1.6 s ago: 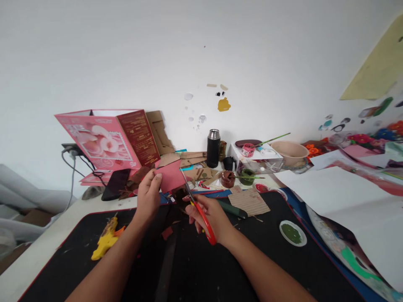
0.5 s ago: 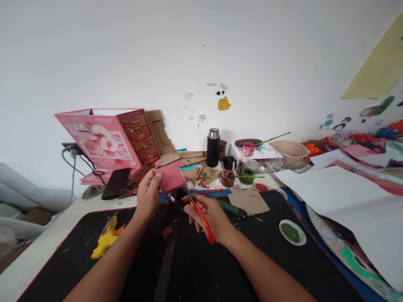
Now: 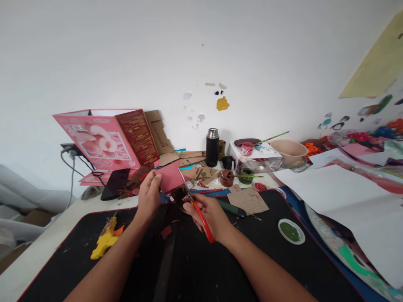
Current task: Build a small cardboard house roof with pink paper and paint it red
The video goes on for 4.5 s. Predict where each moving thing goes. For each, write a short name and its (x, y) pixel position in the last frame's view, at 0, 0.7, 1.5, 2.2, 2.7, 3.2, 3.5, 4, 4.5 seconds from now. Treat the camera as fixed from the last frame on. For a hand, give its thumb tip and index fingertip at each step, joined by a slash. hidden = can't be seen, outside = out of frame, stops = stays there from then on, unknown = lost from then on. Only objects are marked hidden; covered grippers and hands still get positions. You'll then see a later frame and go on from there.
pink paper-covered cardboard square: (170, 176) (170, 176) (168, 177) (172, 180) (173, 180) (173, 180) (171, 179) (175, 183) (177, 184)
left hand: (162, 173)/(158, 184) (161, 174)/(159, 184) (158, 174)/(160, 180) (164, 176)/(162, 185) (165, 176)/(164, 185) (166, 176)/(164, 185) (164, 176)/(160, 185) (167, 179)/(168, 186) (169, 178)/(171, 184)
right hand: (181, 205)/(180, 202) (185, 205)/(184, 205) (178, 213)/(178, 201) (182, 204)/(181, 202) (184, 202)/(190, 211) (184, 203)/(191, 212) (180, 208)/(181, 203) (183, 203)/(184, 204) (186, 199)/(195, 213)

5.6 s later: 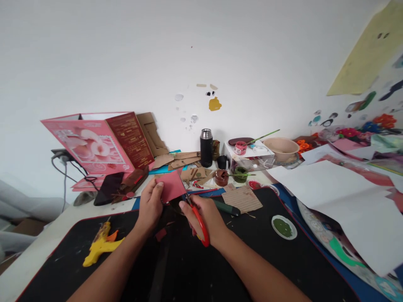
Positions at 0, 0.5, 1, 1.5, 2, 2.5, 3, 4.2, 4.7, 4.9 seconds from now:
red and yellow scissors: (194, 209) (195, 208) (196, 207) (196, 208) (195, 208) (194, 206) (203, 194) (195, 205) stops
pink paper-covered cardboard square: (171, 185) (172, 188) (175, 189) (174, 189) (174, 189) (175, 189) (176, 189) (177, 198) stops
black smartphone: (109, 188) (109, 188) (109, 188) (109, 188) (109, 188) (109, 188) (109, 188) (111, 187) (89, 191) (73, 215)
left hand: (162, 181)/(165, 187) (164, 183)/(164, 191) (168, 183)/(165, 193) (168, 184)/(166, 192) (167, 183)/(166, 192) (167, 184)/(165, 193) (168, 181)/(170, 189) (130, 181)/(117, 181) (104, 181)/(91, 177) (92, 200)/(77, 196)
right hand: (178, 204)/(187, 215) (177, 203)/(184, 210) (181, 201)/(189, 213) (181, 200)/(187, 212) (179, 203)/(188, 213) (182, 198)/(188, 209) (191, 188)/(195, 196) (179, 203)/(187, 209) stops

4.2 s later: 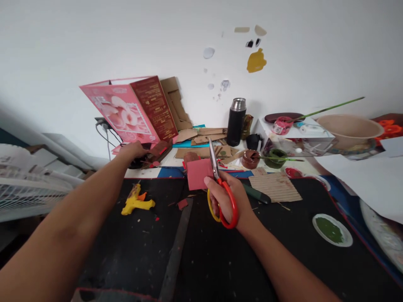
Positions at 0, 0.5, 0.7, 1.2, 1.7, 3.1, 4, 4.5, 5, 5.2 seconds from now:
red and yellow scissors: (219, 185) (218, 185) (218, 185) (213, 188) (211, 188) (211, 192) (210, 192) (210, 193) (204, 196) (203, 196)
pink paper-covered cardboard square: (200, 174) (199, 175) (199, 175) (194, 181) (194, 182) (192, 183) (193, 183) (191, 186) (187, 189) (185, 191)
black smartphone: (140, 154) (122, 155) (112, 173) (113, 191) (114, 191) (114, 191) (114, 191) (112, 192) (112, 188) (111, 186)
left hand: (155, 151)/(144, 150) (133, 148)/(123, 144) (124, 163)/(114, 159) (108, 182)/(109, 179) (102, 191)/(110, 187) (81, 190)/(86, 186) (102, 200)/(93, 190) (116, 204)/(102, 189) (119, 198)/(101, 185) (116, 198)/(99, 187)
right hand: (202, 179)/(210, 187) (201, 181)/(211, 188) (200, 182)/(209, 187) (196, 187)/(202, 191) (195, 188)/(205, 192) (195, 190)/(201, 195) (195, 190)/(200, 193) (193, 193)/(199, 194) (194, 195)/(197, 199) (193, 196)/(196, 199)

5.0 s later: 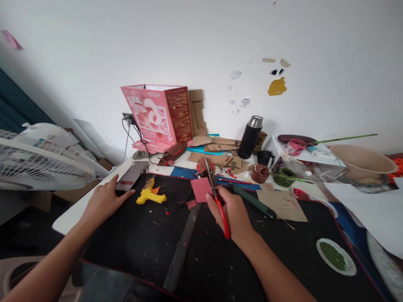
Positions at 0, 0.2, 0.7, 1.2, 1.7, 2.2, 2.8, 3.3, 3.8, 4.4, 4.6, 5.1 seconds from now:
red and yellow scissors: (216, 198) (215, 198) (213, 201) (212, 200) (208, 204) (209, 203) (232, 191) (229, 190) (232, 186) stops
pink paper-covered cardboard square: (201, 190) (200, 191) (198, 193) (198, 193) (194, 196) (194, 195) (216, 178) (213, 178) stops
black smartphone: (131, 177) (131, 175) (124, 170) (146, 146) (153, 149) stops
left hand: (134, 187)/(120, 173) (132, 186)/(118, 174) (115, 178)/(114, 182) (143, 151)/(132, 150) (154, 157)/(143, 154) (154, 141)/(148, 135) (201, 167)/(204, 165) (210, 173)/(202, 184) (207, 172)/(204, 182) (207, 172)/(199, 180) (208, 173)/(200, 181) (208, 174)/(203, 183)
right hand: (207, 195)/(209, 200) (207, 196)/(208, 200) (206, 198)/(206, 203) (205, 199)/(206, 204) (204, 202)/(204, 206) (204, 201)/(204, 205) (215, 182)/(222, 191) (215, 182)/(221, 191) (221, 178)/(224, 189) stops

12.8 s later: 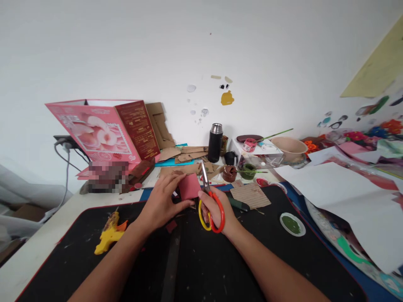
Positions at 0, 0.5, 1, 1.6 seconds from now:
red and yellow scissors: (208, 195) (208, 196) (200, 201) (200, 203)
pink paper-covered cardboard square: (190, 187) (189, 194) (172, 176) (179, 182)
left hand: (192, 198)/(188, 176) (189, 191)/(188, 190) (173, 174)/(171, 177) (180, 181)/(176, 190)
right hand: (197, 190)/(202, 198) (196, 191)/(201, 199) (197, 197)/(184, 199) (192, 198)/(185, 205)

